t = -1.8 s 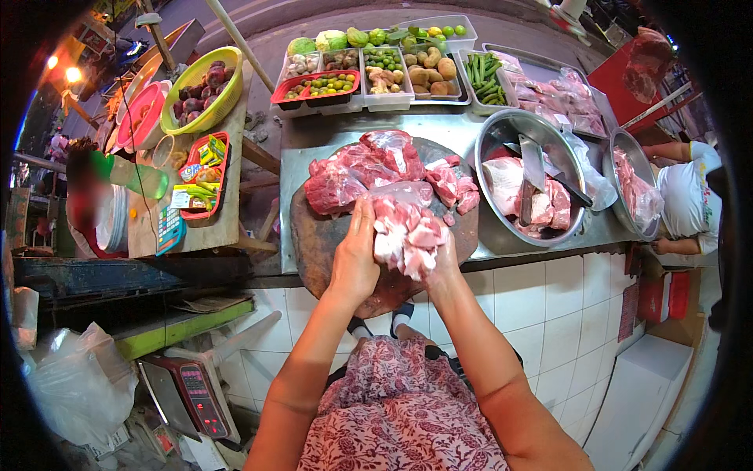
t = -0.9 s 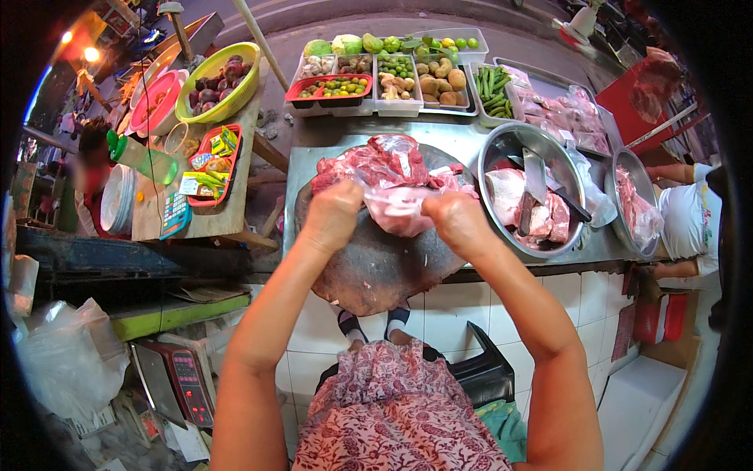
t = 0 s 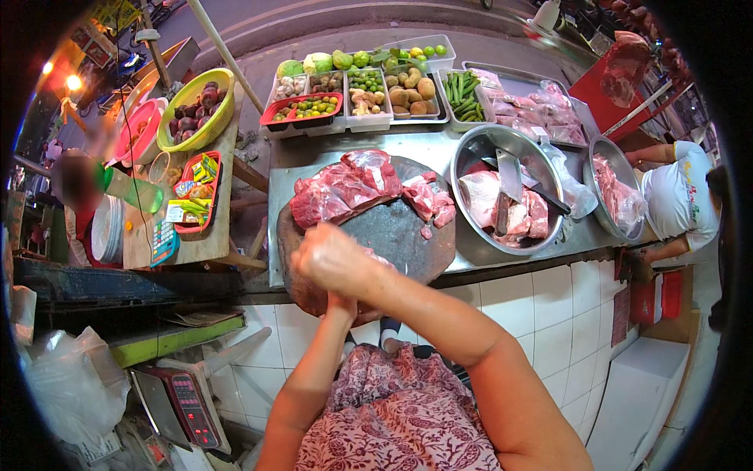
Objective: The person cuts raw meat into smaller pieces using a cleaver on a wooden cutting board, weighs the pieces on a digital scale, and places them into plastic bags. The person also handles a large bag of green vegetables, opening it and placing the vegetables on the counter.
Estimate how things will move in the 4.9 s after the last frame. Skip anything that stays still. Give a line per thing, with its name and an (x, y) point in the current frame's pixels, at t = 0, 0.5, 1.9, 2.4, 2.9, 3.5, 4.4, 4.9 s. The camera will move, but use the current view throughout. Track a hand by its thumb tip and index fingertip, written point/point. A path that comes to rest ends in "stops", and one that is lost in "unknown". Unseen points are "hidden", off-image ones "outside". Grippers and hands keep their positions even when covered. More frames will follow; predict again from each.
small plastic bag of pork pieces: (372, 264) (356, 244) hidden hidden hidden hidden hidden hidden
left hand: (345, 255)/(345, 243) (329, 205)/(329, 198) (397, 321)/(402, 304) (493, 409)/(507, 402) outside outside outside outside
right hand: (308, 264)/(315, 262) (344, 214)/(339, 216) outside outside outside outside outside outside

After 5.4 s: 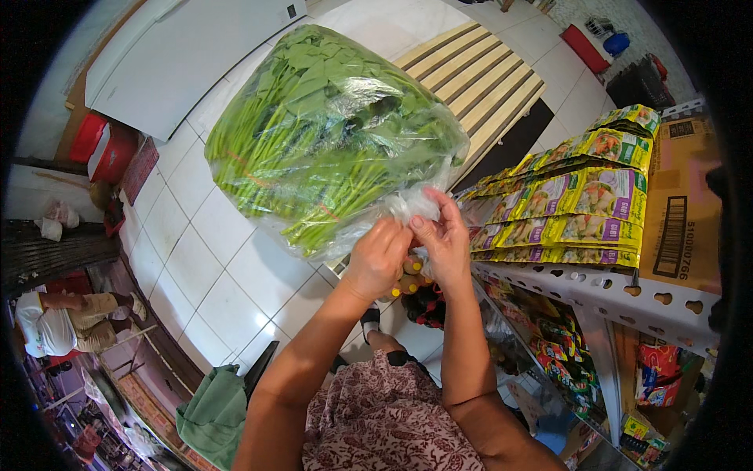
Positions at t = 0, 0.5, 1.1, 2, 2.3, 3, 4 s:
large clear bag of green vegetables: (334, 139) (334, 146) (337, 153) (326, 167) (323, 166) (300, 167) (300, 167)
left hand: (405, 240)/(411, 228) (407, 234)/(425, 242) (409, 254)/(412, 251) (365, 267)/(370, 267) (369, 270)/(377, 268) (249, 404)/(245, 402) outside
right hand: (424, 217)/(430, 200) (431, 276)/(426, 270) (421, 257)/(424, 251) (398, 273)/(393, 265) (381, 269)/(380, 262) (328, 333)/(324, 322) outside

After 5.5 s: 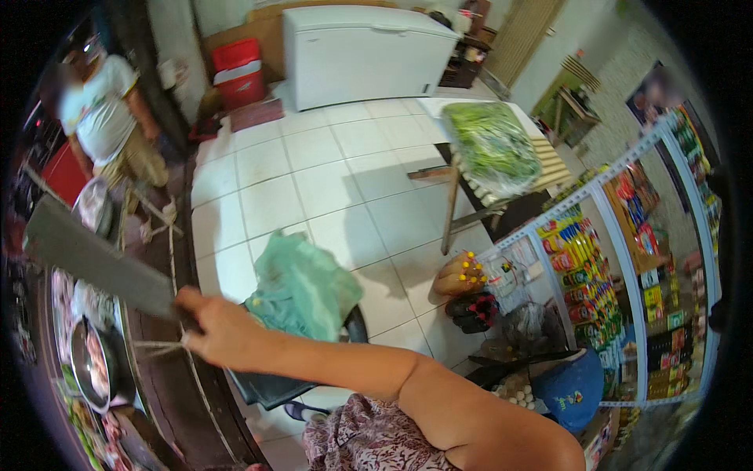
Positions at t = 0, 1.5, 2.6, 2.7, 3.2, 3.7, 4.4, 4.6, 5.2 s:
steel cleaver with brown handle: (104, 261) (524, 241) (486, 179) (484, 178) (480, 179) (468, 171) (469, 176) (471, 183) (537, 167)
left hand: (253, 465)/(252, 461) (464, 144)/(460, 143) (471, 192)/(466, 192) (470, 194)/(466, 193) (473, 195)/(470, 197) (470, 199)/(467, 201) (473, 200)/(470, 205) (469, 198)/(468, 203) (478, 191)/(471, 186)
right hand: (194, 334)/(185, 303) (523, 269)/(522, 275) (511, 198)/(514, 198) (508, 196)/(511, 197) (505, 196)/(507, 195) (491, 191)/(495, 190) (491, 196)/(493, 196) (495, 203)/(497, 202) (530, 183)/(536, 186)

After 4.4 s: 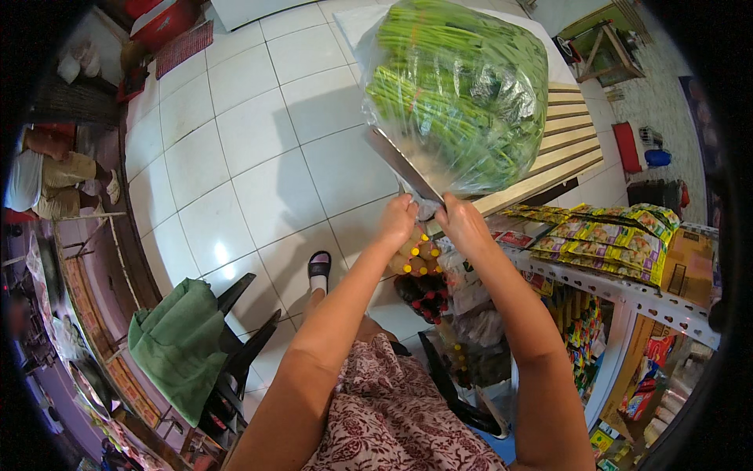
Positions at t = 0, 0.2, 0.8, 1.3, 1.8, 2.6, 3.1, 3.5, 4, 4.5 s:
large clear bag of green vegetables: (458, 99) (457, 98) (460, 97) (464, 99) (469, 97) (473, 94) (470, 94) (472, 88) (466, 81) (475, 85)
steel cleaver with brown handle: (405, 167) (410, 179) (552, 159) (539, 160) (541, 175) stops
left hand: (413, 203)/(408, 206) (405, 199)/(405, 204) (420, 196)/(410, 183) (417, 199)/(410, 193) (418, 190)/(414, 188) (409, 185)/(407, 188) (416, 186)/(422, 184) (412, 191)/(417, 192) (372, 133)/(367, 130) (378, 85)/(383, 91)
right hand: (441, 211)/(448, 207) (446, 221)/(454, 217) (530, 186)/(539, 190) (537, 180)/(544, 180) (458, 186)/(460, 171) (446, 205)/(454, 184) (430, 187)/(430, 179) (403, 135)/(406, 107) (410, 123)/(414, 95) (424, 129)/(427, 116)

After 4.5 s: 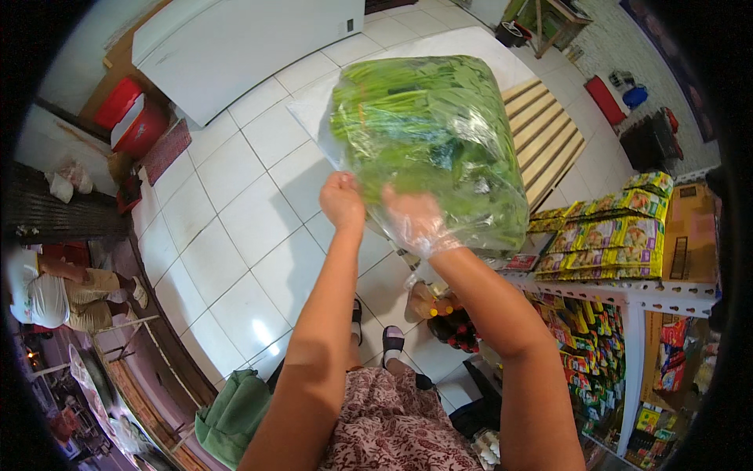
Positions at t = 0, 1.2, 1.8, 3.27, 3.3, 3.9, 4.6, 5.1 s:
large clear bag of green vegetables: (427, 151) (436, 175) (482, 173) hidden hidden hidden hidden hidden
bunch of leafy greens: (453, 203) (478, 264) (510, 335) outside outside outside outside outside
left hand: (343, 176)/(350, 179) (347, 159)/(351, 158) (330, 187)/(314, 169) outside outside outside outside outside
right hand: (396, 207)/(396, 192) (452, 282)/(449, 263) (460, 359)/(459, 337) outside outside outside outside outside

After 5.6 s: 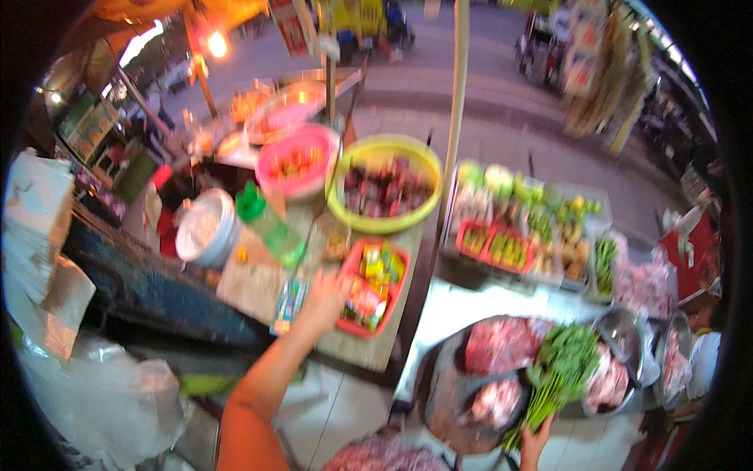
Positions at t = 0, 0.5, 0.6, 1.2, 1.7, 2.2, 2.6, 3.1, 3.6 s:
yellow-green seasoning sachet: outside outside outside outside outside outside hidden (658, 388) outside
left hand: (338, 298)/(345, 282) (365, 424)/(367, 400) (363, 446)/(364, 421) outside (587, 113)/(588, 105) outside unknown
right hand: (526, 427)/(553, 406) (522, 413)/(538, 399) (525, 418)/(539, 406) outside outside outside outside outside outside

